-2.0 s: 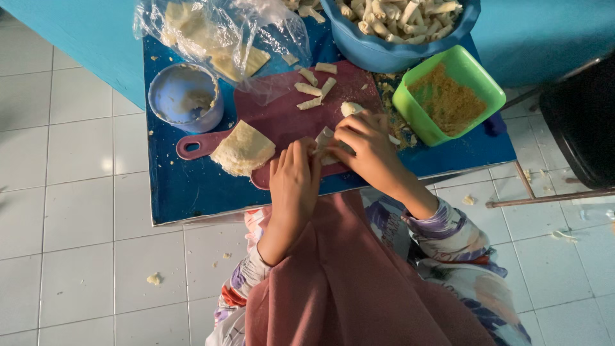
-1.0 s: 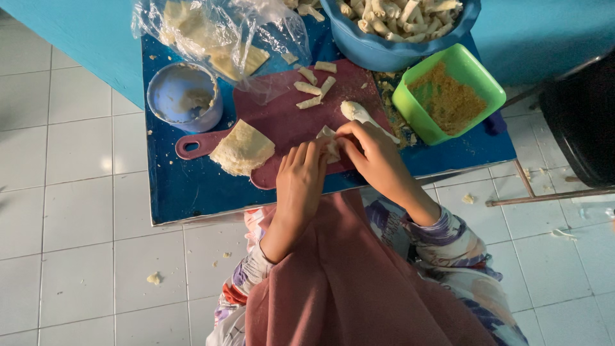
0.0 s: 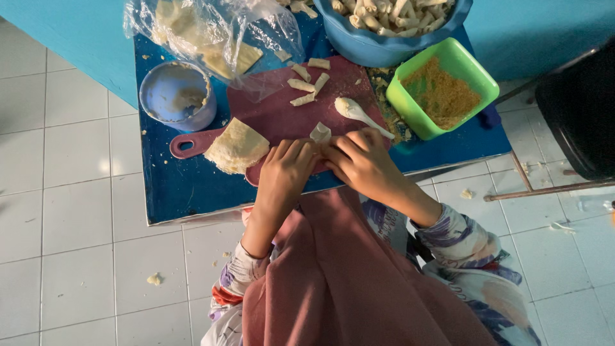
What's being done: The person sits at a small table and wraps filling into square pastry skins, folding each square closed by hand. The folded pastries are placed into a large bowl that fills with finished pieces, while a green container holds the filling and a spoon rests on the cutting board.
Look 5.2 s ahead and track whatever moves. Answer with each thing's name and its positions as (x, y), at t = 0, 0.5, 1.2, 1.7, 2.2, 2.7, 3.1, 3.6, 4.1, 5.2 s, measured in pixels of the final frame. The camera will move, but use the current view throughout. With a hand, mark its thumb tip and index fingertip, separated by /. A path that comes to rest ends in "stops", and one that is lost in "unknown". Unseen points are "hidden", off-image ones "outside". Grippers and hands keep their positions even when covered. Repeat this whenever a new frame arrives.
white plastic spoon: (358, 113) (358, 113) (358, 113) (358, 113) (358, 113) (358, 113) (358, 113) (358, 113) (358, 113) (333, 120)
pastry skin rolled with filling: (321, 138) (322, 135) (320, 138) (324, 134) (321, 137) (322, 136) (316, 127) (317, 145) (301, 59) (301, 59)
pastry skin rolled with filling: hidden hidden hidden hidden hidden hidden hidden (245, 137) (252, 143) (328, 140)
left hand: (317, 158)/(315, 151) (315, 141)/(312, 137) (315, 153)/(317, 128) (315, 146)/(315, 138) (318, 148)/(315, 124) (314, 146)/(315, 125) (276, 146)/(279, 116) (256, 157)/(257, 146) (244, 139)/(244, 140) (326, 166)/(328, 150)
right hand: (327, 165)/(323, 152) (328, 143)/(329, 139) (328, 150)/(324, 138) (331, 147)/(332, 136) (334, 151)/(325, 135) (334, 142)/(327, 131) (330, 138)/(323, 120) (330, 149)/(324, 140) (292, 155)/(265, 141) (359, 133)/(339, 123)

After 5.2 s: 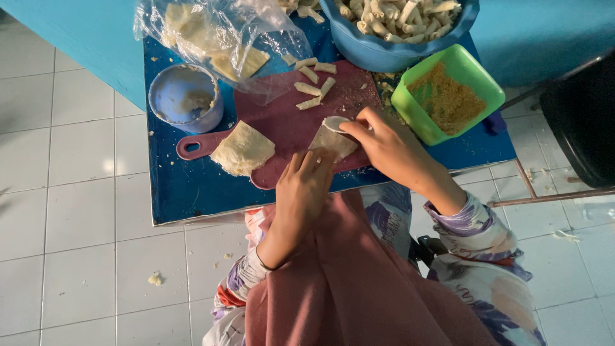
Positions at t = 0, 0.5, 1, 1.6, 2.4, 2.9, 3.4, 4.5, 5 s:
white plastic spoon: (339, 125) (332, 126) (351, 115) (361, 118) stops
left hand: (330, 169)/(332, 154) (333, 167)/(333, 152) (329, 167)/(328, 157) (315, 157)/(303, 146) (313, 153)/(306, 144) (324, 162)/(306, 145) (324, 162)/(305, 143) (322, 159)/(320, 153) (322, 165)/(315, 155)
right hand: (363, 138)/(344, 127) (338, 140)/(333, 130) (371, 139)/(358, 129) (443, 105)/(453, 113) (449, 104)/(448, 102) (348, 132)/(354, 132) (333, 160)/(330, 153) (332, 153)/(336, 137) (333, 168)/(325, 155)

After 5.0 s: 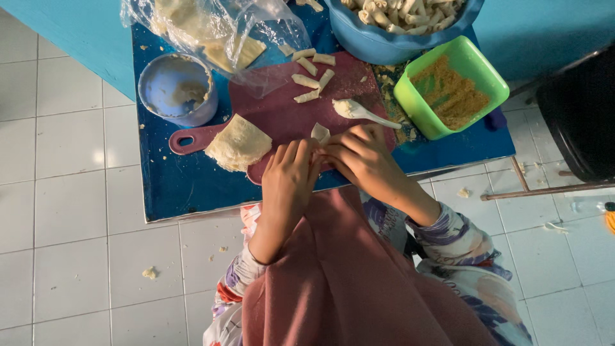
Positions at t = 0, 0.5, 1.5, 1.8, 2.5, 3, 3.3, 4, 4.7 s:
white plastic spoon: (360, 112) (360, 112) (360, 112) (360, 112) (360, 112) (360, 112) (360, 112) (360, 112) (346, 108)
pastry skin rolled with filling: (321, 137) (320, 136) (318, 137) (319, 138) (320, 136) (312, 130) (314, 130) (287, 70) (287, 70)
speckled triangular pastry skin: hidden hidden hidden hidden hidden hidden hidden (249, 136) (297, 130)
left hand: (320, 159)/(312, 149) (314, 148)/(309, 144) (316, 154)/(316, 128) (315, 151)/(315, 143) (307, 164)/(310, 137) (266, 141)/(269, 111) (261, 148)/(257, 133) (250, 136)/(250, 137) (325, 138)/(318, 138)
right hand: (330, 162)/(322, 149) (324, 159)/(322, 145) (327, 154)/(322, 140) (327, 153)/(326, 143) (340, 157)/(325, 134) (323, 136)/(316, 115) (325, 138)/(314, 119) (285, 154)/(266, 140) (354, 116)/(346, 102)

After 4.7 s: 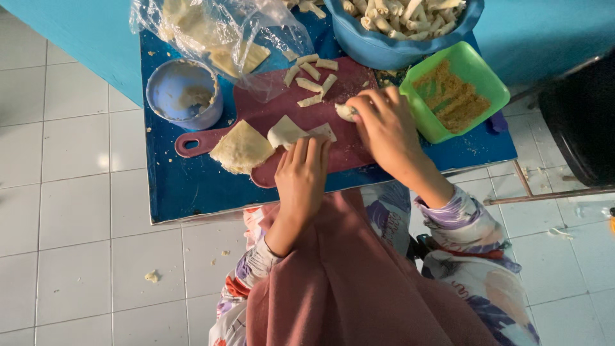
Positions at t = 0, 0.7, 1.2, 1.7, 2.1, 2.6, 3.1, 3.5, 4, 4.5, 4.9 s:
white plastic spoon: (349, 112) (365, 117) (365, 117) (354, 118) (354, 119) (350, 117) (345, 116) (350, 116) (363, 121) stops
speckled triangular pastry skin: (300, 134) (226, 133) (247, 132) (333, 140) (338, 146) (338, 147) (338, 146) (332, 150) stops
left hand: (327, 142)/(321, 142) (204, 129)/(204, 127) (226, 119)/(222, 120) (348, 154)/(342, 146) (325, 162)/(324, 148) (325, 160)/(325, 148) (325, 160)/(323, 147) (314, 152)/(304, 144) (318, 147)/(311, 140) (308, 157)/(304, 146) (307, 159)/(302, 148)
right hand: (357, 120)/(348, 107) (313, 146)/(300, 129) (280, 164)/(268, 136) (365, 130)/(364, 112) (369, 131)/(350, 124) (365, 130)/(343, 116) (363, 128)/(347, 115) (363, 133)/(358, 125) (435, 109)/(454, 119) (440, 113)/(437, 112) (450, 109)/(443, 108)

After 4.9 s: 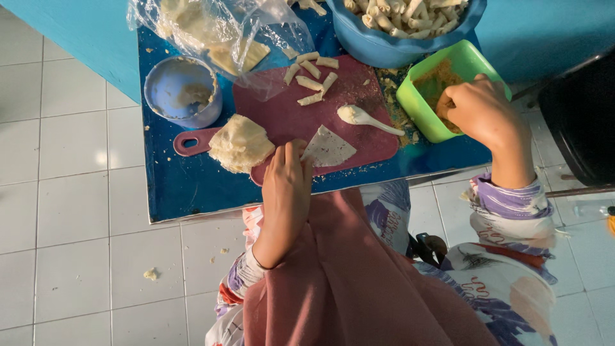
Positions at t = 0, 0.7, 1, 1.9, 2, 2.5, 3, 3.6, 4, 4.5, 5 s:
square pastry skin piece: hidden hidden hidden hidden hidden (256, 50) (322, 127) (327, 114) (308, 130) (295, 143) (283, 121)
left hand: (307, 158)/(302, 146) (308, 157)/(304, 151) (307, 164)/(303, 155) (320, 174)/(317, 161) (321, 173)/(318, 159) (320, 171)/(319, 156) (309, 151)/(311, 124) (319, 138)/(311, 134) (299, 148)/(298, 128) (284, 144)/(290, 129) (268, 113)/(270, 95)
right hand: (450, 107)/(444, 106) (441, 97)/(445, 102) (439, 103)/(445, 108) (311, 100)/(276, 70) (283, 70)/(239, 52) (273, 56)/(265, 48) (346, 134)/(338, 113) (333, 140)/(332, 106) (332, 138)/(326, 115) (320, 165)/(318, 139) (362, 145)/(364, 122)

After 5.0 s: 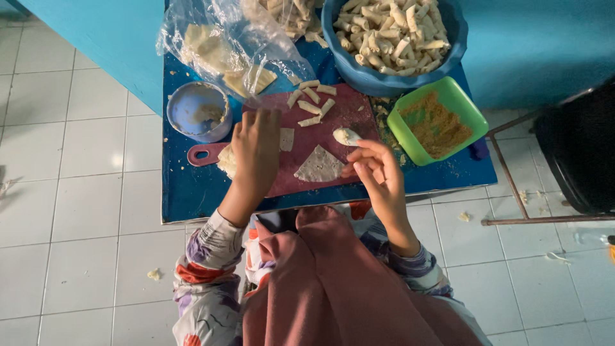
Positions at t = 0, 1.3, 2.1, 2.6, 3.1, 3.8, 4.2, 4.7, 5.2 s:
bunch of pastry skin scraps: (316, 37) hidden (315, 43) (336, 142) (333, 163) (326, 164) stops
left hand: (273, 130)/(276, 114) (331, 8)/(328, 2) (321, 37)/(308, 23) (335, 156)/(334, 149) (333, 168)/(333, 159) (330, 164)/(328, 157) (331, 169)/(329, 158) stops
right hand: (357, 164)/(360, 143) (357, 164)/(353, 161) (349, 161)/(343, 152) (344, 165)/(349, 144) (355, 157)/(349, 158) (346, 166)/(342, 164) (348, 167)/(345, 165) (350, 164)/(353, 159) (347, 168)/(346, 161)

